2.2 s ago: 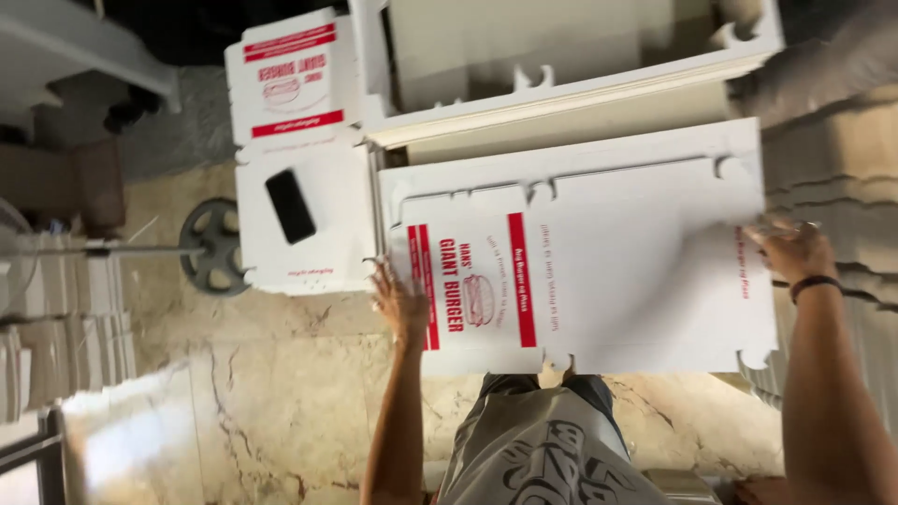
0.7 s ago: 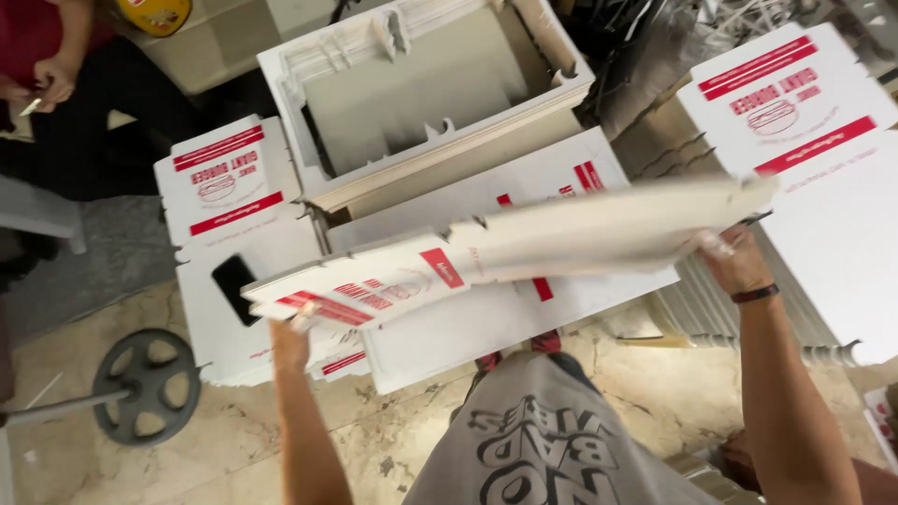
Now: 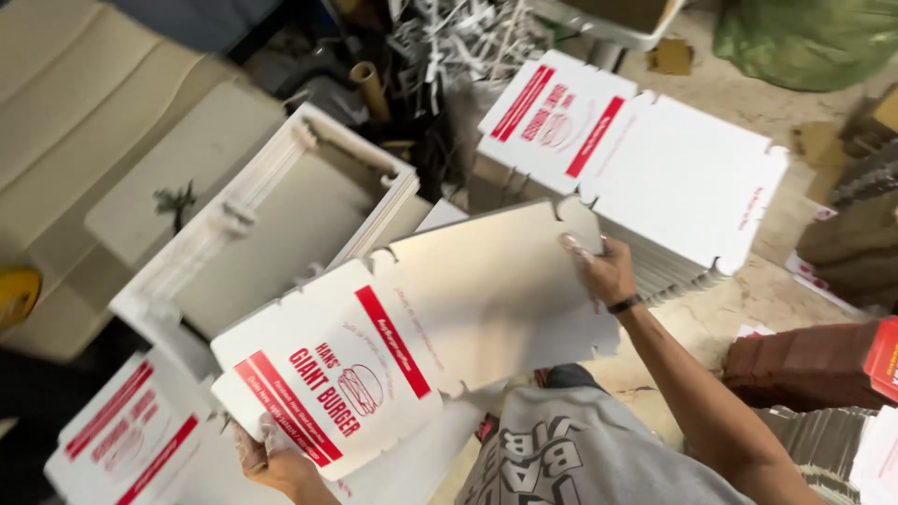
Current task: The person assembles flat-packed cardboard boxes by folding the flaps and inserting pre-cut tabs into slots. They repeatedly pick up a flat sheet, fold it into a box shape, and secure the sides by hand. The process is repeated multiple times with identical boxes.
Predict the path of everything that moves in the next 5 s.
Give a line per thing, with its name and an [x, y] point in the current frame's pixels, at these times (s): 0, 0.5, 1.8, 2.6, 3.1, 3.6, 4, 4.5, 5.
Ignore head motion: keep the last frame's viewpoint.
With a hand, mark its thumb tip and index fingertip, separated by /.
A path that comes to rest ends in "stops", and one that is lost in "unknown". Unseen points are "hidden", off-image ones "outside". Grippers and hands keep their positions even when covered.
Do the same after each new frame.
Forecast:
bunch of die-cut white burger box blanks: [421, 330] [667, 120] [593, 151] stops
bunch of white printed box sheets with borders: [393, 456] [393, 456] [393, 456] [381, 351] [377, 353] [408, 327] stops
left hand: [266, 415]/[260, 407] [504, 31]/[498, 26] [490, 145]/[462, 136] outside [340, 380]/[302, 388] [463, 185]/[443, 175] [412, 369]/[389, 364] [495, 178]/[477, 169] [367, 451]/[339, 458]
right hand: [572, 239]/[576, 252] [838, 158]/[829, 170] [746, 188]/[747, 177] [564, 264]/[562, 263] [544, 266]/[553, 255] unknown

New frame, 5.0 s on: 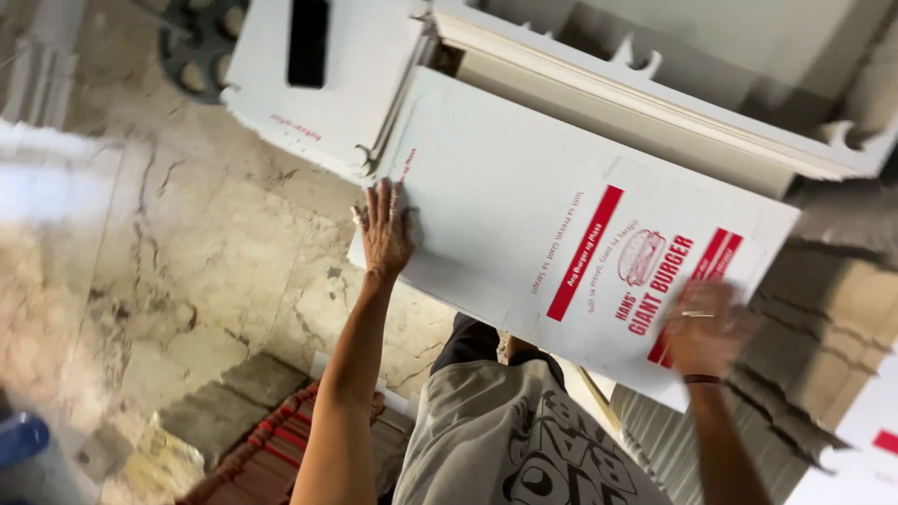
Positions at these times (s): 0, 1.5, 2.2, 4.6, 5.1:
bunch of white printed box sheets with borders: [568, 236] [523, 226] [555, 227] [537, 197] [567, 230]
left hand: [411, 211]/[396, 180] [331, 232]/[372, 226] [345, 257]/[350, 238] [418, 243]/[380, 219] [623, 275]/[619, 204]
right hand: [757, 313]/[700, 290] [701, 370]/[698, 374] [630, 380]/[610, 360] unknown

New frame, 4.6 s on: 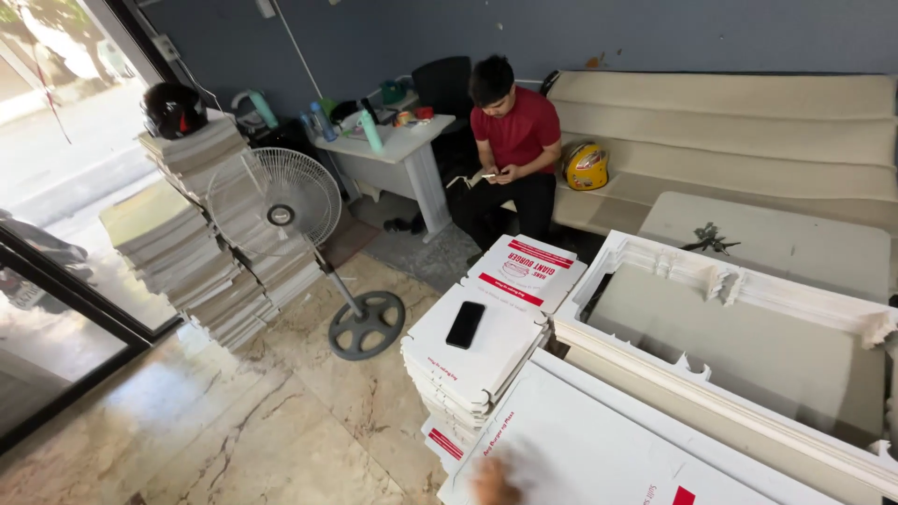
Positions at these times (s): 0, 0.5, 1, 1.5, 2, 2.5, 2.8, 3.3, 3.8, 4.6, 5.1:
bunch of white printed box sheets with borders: [617, 456] [646, 490] outside outside outside outside outside outside outside outside outside
left hand: [505, 481]/[476, 450] outside/[694, 473] outside outside outside outside outside outside outside outside outside

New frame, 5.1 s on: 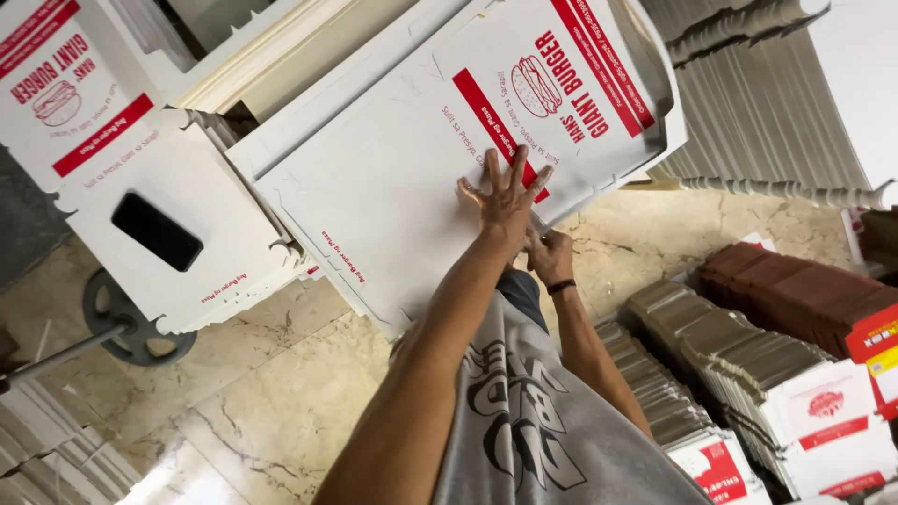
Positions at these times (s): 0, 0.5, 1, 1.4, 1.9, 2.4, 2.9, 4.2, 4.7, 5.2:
bunch of white printed box sheets with borders: [463, 151] [489, 161] [487, 170] [481, 183] [482, 191] [482, 196] [494, 160] [305, 60] [451, 166] [439, 177]
left hand: [514, 222]/[549, 172] [418, 279]/[435, 233] [383, 309]/[417, 265] [382, 294]/[419, 264] [380, 289]/[421, 264] [365, 282]/[407, 235] [399, 228]/[406, 189] [145, 186]/[146, 165] [424, 289]/[418, 275] [421, 293]/[432, 323]
right hand: [532, 229]/[530, 260] [537, 236]/[543, 255] [421, 321]/[421, 336] [394, 324]/[405, 346] [392, 323]/[395, 342] [375, 341]/[378, 334] [387, 340]/[393, 333] [662, 141]/[697, 149] [488, 10]/outside [667, 146]/[663, 148]

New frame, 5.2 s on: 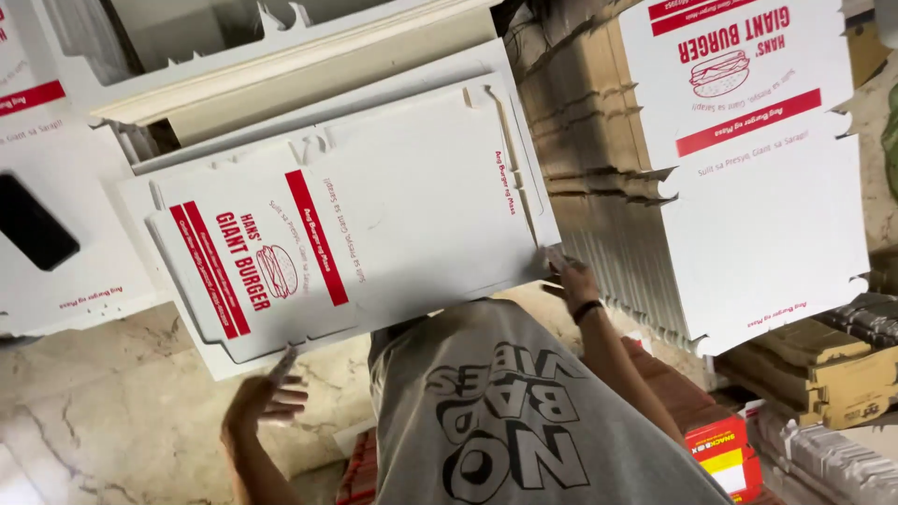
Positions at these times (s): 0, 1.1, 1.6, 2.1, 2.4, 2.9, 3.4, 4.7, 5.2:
bunch of white printed box sheets with borders: [351, 227] [353, 204] [360, 208] [355, 211] [355, 206] [364, 210] [356, 207] [350, 202] [363, 201]
left hand: [297, 343]/[305, 370] [514, 252]/[516, 193] [509, 252]/[520, 203] [514, 246]/[520, 197] [517, 242]/[519, 196] [502, 258]/[512, 235] [490, 282]/[503, 256] [485, 244]/[519, 210] [372, 287]/[387, 245]
right hand: [552, 252]/[551, 251] [532, 248]/[525, 266] [538, 249]/[555, 272] [542, 254]/[557, 263] [538, 242]/[551, 264] [544, 249]/[522, 268] [570, 263]/[523, 266] [527, 255]/[519, 252] [471, 291]/[465, 292]

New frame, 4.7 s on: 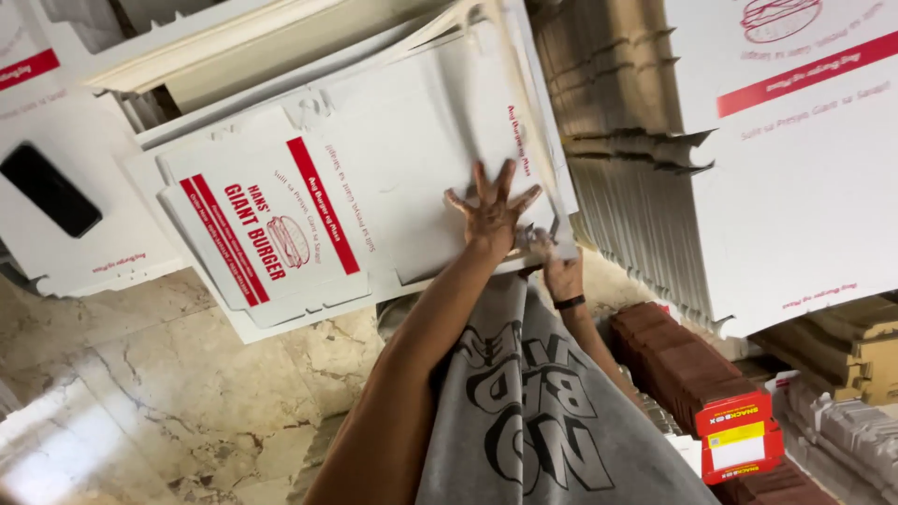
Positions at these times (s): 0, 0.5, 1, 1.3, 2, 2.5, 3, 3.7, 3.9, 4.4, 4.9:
bunch of white printed box sheets with borders: [358, 180] [373, 177] [374, 191] [376, 188] [382, 195] [367, 204] [376, 199] [373, 189] [375, 193] [367, 196] [406, 194]
left hand: [499, 223]/[535, 187] [383, 265]/[398, 223] [380, 272]/[404, 220] [375, 264]/[404, 216] [314, 215]/[310, 179] [194, 172]/[188, 158] [254, 134]/[212, 90] [445, 40]/[465, 16] [443, 44]/[458, 33] [464, 43]/[471, 39] [416, 86]/[420, 24]
right hand: [542, 235]/[534, 231] [484, 270]/[479, 269] [408, 275]/[412, 300] [406, 276]/[397, 305] [417, 283]/[418, 283] [569, 206]/[577, 208] [557, 210]/[573, 191] [561, 210]/[572, 197] [559, 210]/[573, 198] [560, 212]/[574, 202] [568, 207]/[580, 201]

